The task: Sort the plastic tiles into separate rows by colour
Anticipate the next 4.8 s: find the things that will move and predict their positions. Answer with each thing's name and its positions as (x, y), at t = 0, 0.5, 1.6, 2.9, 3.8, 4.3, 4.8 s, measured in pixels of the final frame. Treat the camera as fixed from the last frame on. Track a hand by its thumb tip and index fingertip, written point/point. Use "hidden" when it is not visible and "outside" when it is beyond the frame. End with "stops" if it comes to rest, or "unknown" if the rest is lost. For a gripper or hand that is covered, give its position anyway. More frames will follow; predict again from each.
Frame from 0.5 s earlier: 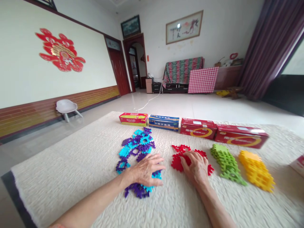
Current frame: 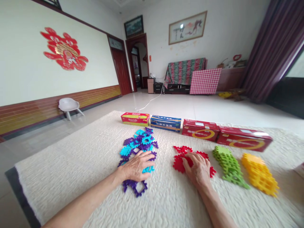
solid red square tile: hidden hidden hidden hidden (192, 153) (194, 151) (195, 146)
solid red square tile: hidden hidden (180, 161) (175, 169) stops
left hand: (148, 175)/(155, 166) (178, 152)/(184, 150) (186, 148)/(190, 147) (185, 146)/(187, 144) (182, 143)/(185, 141) stops
right hand: (184, 159)/(185, 156) (189, 155)/(187, 153) (190, 156)/(189, 152) (219, 177)/(210, 173) (202, 158)/(190, 149) (199, 156)/(191, 148) (200, 156)/(193, 151)

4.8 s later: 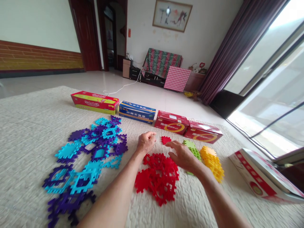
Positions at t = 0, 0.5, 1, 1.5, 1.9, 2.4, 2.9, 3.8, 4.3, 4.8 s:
red square tile with cutout: hidden hidden (163, 165) (167, 158) (167, 156) (167, 140) (166, 139) (167, 140) (167, 140) hidden
red tile with square hole: hidden hidden hidden (154, 163) (154, 163) (154, 163) (154, 163) (159, 155) (161, 155) (168, 139)
right hand: (171, 152)/(164, 146) (167, 161)/(161, 156) (165, 163)/(163, 163) (169, 151)/(165, 149) (167, 161)/(166, 154) (170, 145)/(165, 138) (168, 146)/(163, 136) (166, 153)/(162, 154) (165, 161)/(160, 153) (170, 143)/(168, 136)

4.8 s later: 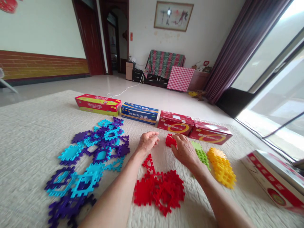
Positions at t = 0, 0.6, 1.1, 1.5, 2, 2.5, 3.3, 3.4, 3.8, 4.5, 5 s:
red square tile: hidden hidden (172, 179) (173, 182) (176, 173) (174, 159) (173, 140) stops
right hand: (174, 145)/(171, 137) (152, 160)/(153, 156) (162, 162)/(160, 162) (177, 175)/(173, 176) (180, 164)/(177, 168) (179, 161)/(176, 161) (179, 147)/(174, 142) (178, 144)/(174, 139) (176, 143)/(173, 138) (174, 147)/(166, 133) (169, 161)/(164, 161)

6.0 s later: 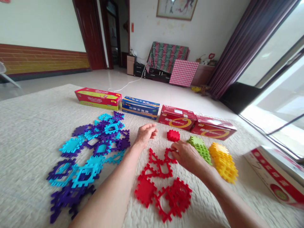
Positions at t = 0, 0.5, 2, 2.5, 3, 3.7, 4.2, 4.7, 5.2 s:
red square frame tile: (171, 155) (175, 145) (174, 133) (174, 133) (174, 133) hidden hidden hidden hidden
red square frame tile: (164, 169) (164, 169) (168, 153) (170, 157) (171, 144) (173, 140) stops
solid red square tile: (145, 191) (145, 191) (145, 191) (145, 191) (145, 191) (145, 191) (145, 191) (143, 190) (165, 148)
left hand: (156, 129)/(156, 126) (157, 129)/(157, 126) (156, 130)/(157, 126) (156, 130)/(157, 126) (157, 130)/(157, 126) (157, 129)/(157, 126) (152, 127)/(153, 124) (150, 125)/(150, 122) (154, 127)/(154, 124)
right hand: (175, 151)/(174, 155) (179, 152)/(173, 145) (175, 155)/(172, 160) (174, 156)/(171, 150) (176, 151)/(170, 139) (178, 146)/(172, 136) (166, 163)/(165, 168) (154, 182)/(155, 188) (173, 148)/(173, 151)

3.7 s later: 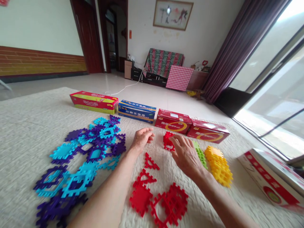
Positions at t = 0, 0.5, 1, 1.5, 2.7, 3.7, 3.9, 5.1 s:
solid red square tile: (141, 199) (141, 199) (142, 194) (162, 151) (169, 143) stops
red square tile with cutout: hidden hidden hidden (176, 199) (176, 199) (176, 199) (175, 204) (178, 187)
red tile with round hole: (161, 212) (161, 212) (161, 212) (161, 212) (161, 212) (161, 212) (161, 206) (153, 167)
red four-pane window tile: hidden hidden hidden hidden hidden (172, 206) (171, 209) (162, 182)
left hand: (153, 133)/(153, 129) (149, 130)/(149, 127) (146, 128)/(147, 125) (150, 130)/(150, 127) (152, 132)/(152, 128) stops
right hand: (174, 149)/(168, 139) (162, 167)/(161, 172) (150, 188)/(151, 194) (169, 151)/(169, 155) (171, 150)/(169, 138) (182, 221)/(163, 183) (182, 224)/(159, 205) (178, 177)/(175, 179)

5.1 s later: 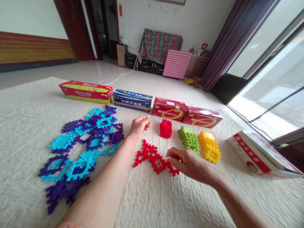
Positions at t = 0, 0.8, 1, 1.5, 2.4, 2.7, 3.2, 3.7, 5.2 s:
red square tile with cutout: (173, 167) (167, 135) (166, 134) (165, 133) (165, 131) (165, 131) hidden hidden hidden
red tile with round hole: (151, 152) (151, 152) (151, 152) (151, 152) (149, 149) (157, 142) (166, 136) (166, 135) (165, 132)
red four-pane window tile: (158, 164) (158, 164) (158, 164) (158, 164) (158, 164) (158, 164) (158, 164) (158, 164) (165, 140)
right hand: (173, 159)/(170, 161) (170, 143)/(166, 132) (169, 139)/(164, 130) (168, 140)/(164, 132) (155, 151)/(152, 153) (162, 144)/(160, 145) (170, 137)/(165, 134) (170, 136)/(165, 130) (166, 145)/(162, 134)

